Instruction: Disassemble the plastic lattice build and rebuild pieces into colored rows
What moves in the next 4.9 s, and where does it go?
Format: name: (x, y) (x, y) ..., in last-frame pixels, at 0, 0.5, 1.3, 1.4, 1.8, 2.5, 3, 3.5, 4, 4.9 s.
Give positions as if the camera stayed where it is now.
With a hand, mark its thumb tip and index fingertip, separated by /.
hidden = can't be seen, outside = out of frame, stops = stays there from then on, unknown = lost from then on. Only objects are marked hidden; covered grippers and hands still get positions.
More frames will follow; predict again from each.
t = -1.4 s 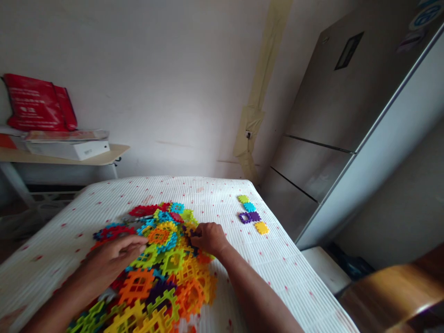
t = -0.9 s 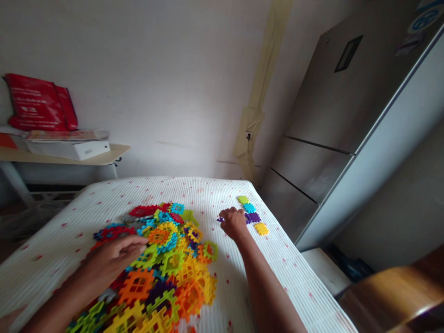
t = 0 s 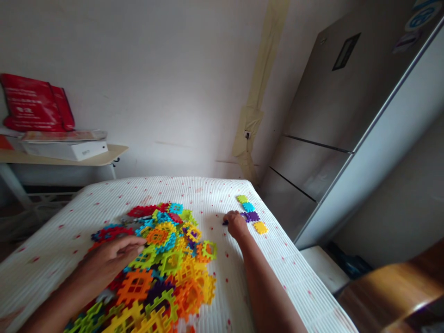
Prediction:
purple triangle piece: hidden hidden (183, 237) (183, 233) (195, 223) (209, 222) (221, 214) (228, 219) stops
right hand: (231, 223)/(224, 223) (202, 231)/(199, 222) (183, 240)/(185, 232) (182, 239)/(184, 233) (197, 217)/(201, 216) (209, 226)/(208, 219) (219, 221)/(220, 211) (226, 222)/(228, 216) (226, 223)/(229, 217) (188, 221)/(187, 216)

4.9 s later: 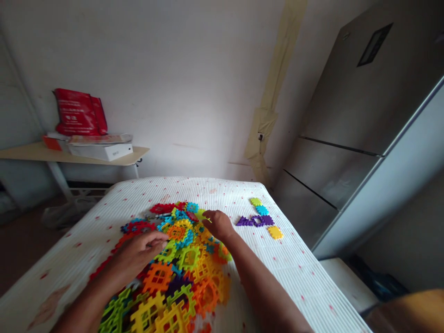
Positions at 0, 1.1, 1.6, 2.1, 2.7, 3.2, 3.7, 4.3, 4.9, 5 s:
red solid square piece: (192, 216) (196, 211) (243, 235) (271, 261) (283, 249) stops
right hand: (204, 220)/(203, 216) (203, 211)/(199, 215) (250, 238)/(246, 238) (284, 258)/(282, 256) (284, 254)/(287, 247) (284, 251)/(287, 248) (284, 251)/(286, 247) (277, 250)/(274, 247) (272, 256)/(270, 261) (271, 256)/(271, 261)

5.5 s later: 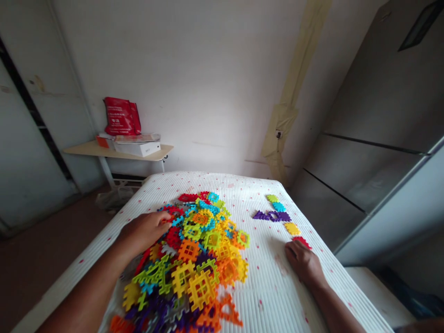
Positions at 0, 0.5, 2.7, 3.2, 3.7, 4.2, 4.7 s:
red square window piece: (173, 238) (174, 236) (289, 250) stops
right hand: (288, 248)/(286, 252) (287, 247)/(287, 253) (294, 257)/(291, 248) (288, 252)/(291, 253) (289, 251)/(289, 252) (256, 251)/(249, 254) (240, 255)/(231, 245)

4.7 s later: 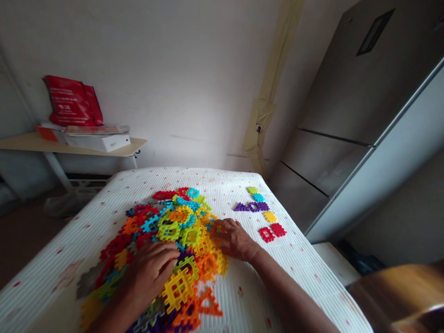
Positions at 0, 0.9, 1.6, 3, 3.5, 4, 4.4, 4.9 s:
yellow solid square piece: hidden (211, 234) (185, 248) (272, 214) stops
left hand: (174, 258)/(179, 257) (173, 260)/(179, 258) (170, 251)/(173, 244) unknown
right hand: (220, 248)/(211, 240) (215, 240)/(212, 235) (202, 258)/(193, 250) (274, 218)/(277, 214) (272, 219)/(274, 216) (272, 220)/(274, 217) (272, 220)/(274, 217) (220, 236)/(217, 234)

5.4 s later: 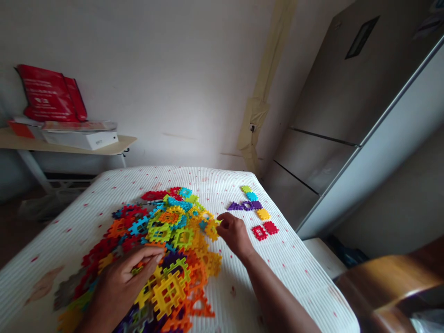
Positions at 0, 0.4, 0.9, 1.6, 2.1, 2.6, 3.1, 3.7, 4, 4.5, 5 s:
yellow square window piece: (212, 228) (224, 229) (236, 229) (253, 212) (251, 215) stops
yellow triangle piece: hidden hidden hidden hidden hidden hidden hidden hidden hidden (214, 236) (224, 233)
left hand: (161, 259)/(161, 256) (159, 259)/(161, 257) (158, 257)/(161, 256) (155, 257)/(157, 253) (155, 257)/(156, 254) (157, 257)/(157, 253) (158, 258)/(161, 255) (162, 257)/(162, 255) (162, 259)/(162, 256) (165, 264)/(167, 260) (169, 265)/(170, 262)
right hand: (222, 229)/(217, 223) (237, 225)/(234, 227) (238, 228)/(243, 224) (252, 219)/(254, 213) (253, 219)/(254, 217) (253, 219)/(253, 217) (248, 216)/(247, 215) (209, 261)/(208, 254) (207, 257)/(206, 254) (218, 236)/(216, 238) (234, 230)/(226, 230)

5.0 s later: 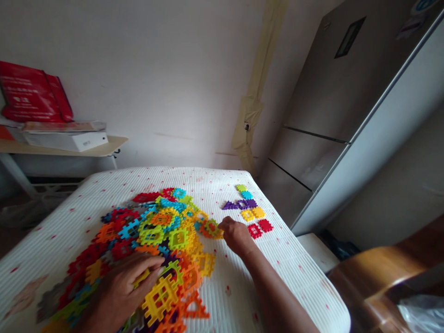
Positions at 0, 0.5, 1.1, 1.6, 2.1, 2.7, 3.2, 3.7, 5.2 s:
yellow triangle piece: (218, 233) (220, 236) (222, 237) (231, 218) stops
yellow square lattice piece: hidden hidden hidden hidden hidden hidden (179, 238) (175, 240) (158, 264)
left hand: (160, 268)/(162, 265) (159, 268)/(162, 265) (158, 267)/(161, 265) (159, 267)/(162, 264) (158, 268)/(161, 264) (158, 266)/(162, 263) (157, 267)/(161, 264) (156, 265)/(158, 251) (144, 266)/(149, 258)
right hand: (228, 229)/(221, 230) (215, 240)/(226, 230) (219, 239)/(227, 230) (228, 224)/(233, 217) (227, 223)/(231, 219) (201, 224)/(196, 219) (187, 238)/(184, 231) (188, 242)/(184, 242) (235, 219)/(231, 218)

